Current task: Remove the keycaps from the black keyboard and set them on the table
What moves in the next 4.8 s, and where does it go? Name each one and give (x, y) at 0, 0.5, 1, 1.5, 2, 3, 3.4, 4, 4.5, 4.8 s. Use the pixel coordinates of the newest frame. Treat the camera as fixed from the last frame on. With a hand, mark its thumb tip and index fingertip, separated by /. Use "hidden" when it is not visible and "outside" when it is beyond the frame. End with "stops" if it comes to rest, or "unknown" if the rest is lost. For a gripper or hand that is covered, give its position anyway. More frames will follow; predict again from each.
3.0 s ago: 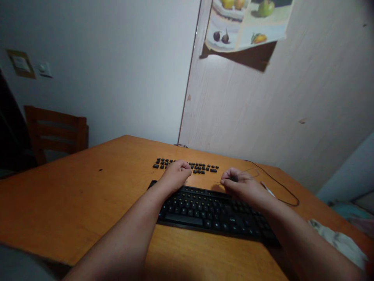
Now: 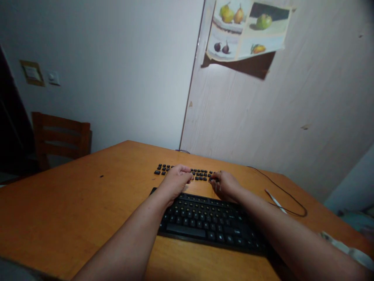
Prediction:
wire keycap puller with black handle: hidden hidden (256, 189) (235, 201) (229, 200) (243, 193) (230, 201) (236, 188) (240, 179) (243, 174)
small black keycap: hidden hidden hidden hidden hidden (225, 197) (223, 195) (215, 180) stops
left hand: (194, 176)/(192, 173) (193, 176)/(192, 173) (190, 167)/(188, 165) (182, 153)/(182, 153) (213, 182)/(211, 185) (221, 200)/(221, 192) (222, 195)/(218, 183) (196, 166)/(194, 168) stops
right hand: (212, 182)/(210, 180) (217, 176)/(216, 174) (242, 187)/(242, 189) (227, 206)/(225, 209) (222, 205)/(222, 210) (235, 190)/(226, 187) (223, 199)/(220, 193) (215, 183)/(215, 182) (214, 181)/(213, 180) (228, 171)/(225, 176)

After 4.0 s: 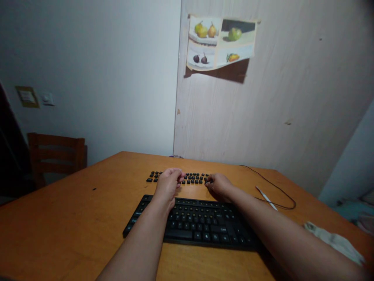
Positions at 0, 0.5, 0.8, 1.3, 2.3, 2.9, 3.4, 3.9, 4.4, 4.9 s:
wire keycap puller with black handle: (224, 188) (228, 179) (230, 174) (232, 191) (224, 209) (223, 209) (223, 207) (225, 204) stops
left hand: (183, 171)/(182, 172) (183, 171)/(183, 173) (184, 172)/(184, 173) (196, 180)/(195, 182) (203, 202)/(206, 201) (203, 202)/(206, 202) (202, 202)/(206, 202) (205, 202)/(208, 203) (210, 203)/(213, 206) (213, 210)/(217, 211)
right hand: (208, 186)/(207, 184) (206, 184)/(206, 182) (216, 173)/(214, 178) (223, 195)/(222, 200) (221, 226)/(217, 213) (220, 224)/(218, 215) (219, 218)/(220, 215) (220, 215)/(223, 215) (220, 214)/(224, 215) (218, 212)/(220, 212)

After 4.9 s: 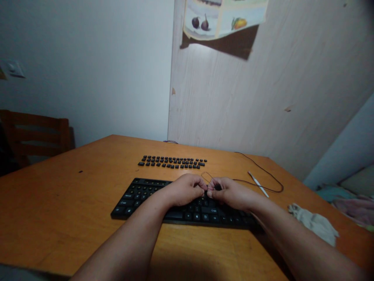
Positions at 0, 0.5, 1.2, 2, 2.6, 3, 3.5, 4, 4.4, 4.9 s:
right hand: (209, 195)/(211, 195) (214, 195)/(212, 189) (218, 201)/(212, 199) (211, 197)/(211, 198) (209, 194)/(208, 191) (217, 192)/(217, 195) (216, 199)/(215, 199) (213, 198)/(217, 199) (214, 199)/(215, 199) (214, 200)/(218, 200)

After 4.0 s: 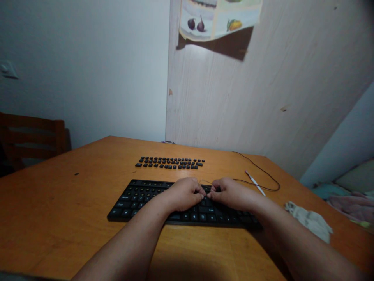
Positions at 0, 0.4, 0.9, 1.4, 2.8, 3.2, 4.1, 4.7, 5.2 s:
wire keycap puller with black handle: (217, 188) (216, 189) (218, 190) (216, 188) (220, 177) (221, 176) (220, 177) (216, 182) (229, 172)
large black Enter keycap: (208, 201) (208, 201) (207, 200) (207, 200) (204, 182) (204, 179) (202, 177) (202, 178) (214, 170)
left hand: (202, 198)/(208, 200) (202, 195)/(206, 198) (200, 196)/(205, 199) (204, 196)/(207, 198) (204, 181)/(209, 180) (203, 181)/(206, 177) (201, 182)/(203, 176) (200, 180)/(200, 174) (193, 172)/(193, 168)
right hand: (211, 197)/(214, 199) (211, 198)/(212, 198) (212, 200)/(215, 200) (211, 198)/(212, 198) (207, 181)/(205, 175) (207, 179)/(207, 176) (208, 178)/(205, 177) (207, 185)/(204, 177) (216, 176)/(214, 170)

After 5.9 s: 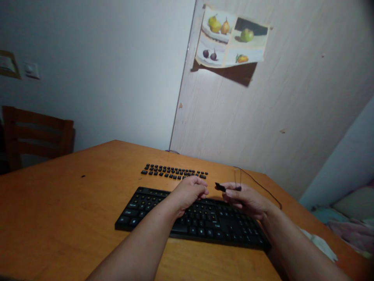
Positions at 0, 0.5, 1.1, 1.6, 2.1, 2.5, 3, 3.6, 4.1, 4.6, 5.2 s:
wire keycap puller with black handle: (237, 188) (237, 189) (235, 186) (230, 180) (221, 180) hidden hidden hidden hidden (234, 166) (242, 184)
large black Enter keycap: (220, 187) (219, 188) (220, 185) (219, 182) (212, 182) (206, 182) stops
left hand: (206, 190)/(207, 186) (207, 190)/(207, 186) (197, 176)/(196, 175) (183, 166)/(181, 166) (180, 165)/(177, 166) (178, 165)/(176, 166) (179, 166)/(177, 167) (179, 166)/(177, 167) (179, 166)/(177, 167) (179, 165)/(177, 166) (174, 160)/(173, 161)
right hand: (227, 193)/(220, 190) (227, 194)/(221, 193) (223, 192)/(220, 186) (221, 188)/(220, 183) (215, 188)/(213, 185) (210, 187)/(207, 183) (209, 186)/(207, 185) (209, 187)/(207, 183) (208, 185)/(206, 182) (228, 166)/(222, 169) (245, 173)/(236, 178)

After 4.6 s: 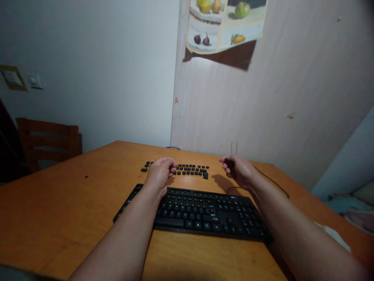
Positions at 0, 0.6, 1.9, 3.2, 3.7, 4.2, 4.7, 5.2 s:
wire keycap puller with black handle: (233, 158) (241, 176) (215, 182) (143, 188) (142, 192) (145, 191) (141, 195) (144, 190)
left hand: (175, 161)/(174, 161) (169, 156)/(168, 157) (126, 156)/(127, 157) unknown
right hand: (226, 158)/(221, 162) (243, 165)/(235, 170) (214, 178)/(214, 177) (134, 194)/(138, 193) (131, 199)/(134, 201) (134, 197)/(138, 198) (130, 203)/(133, 203) (131, 196)/(138, 197)

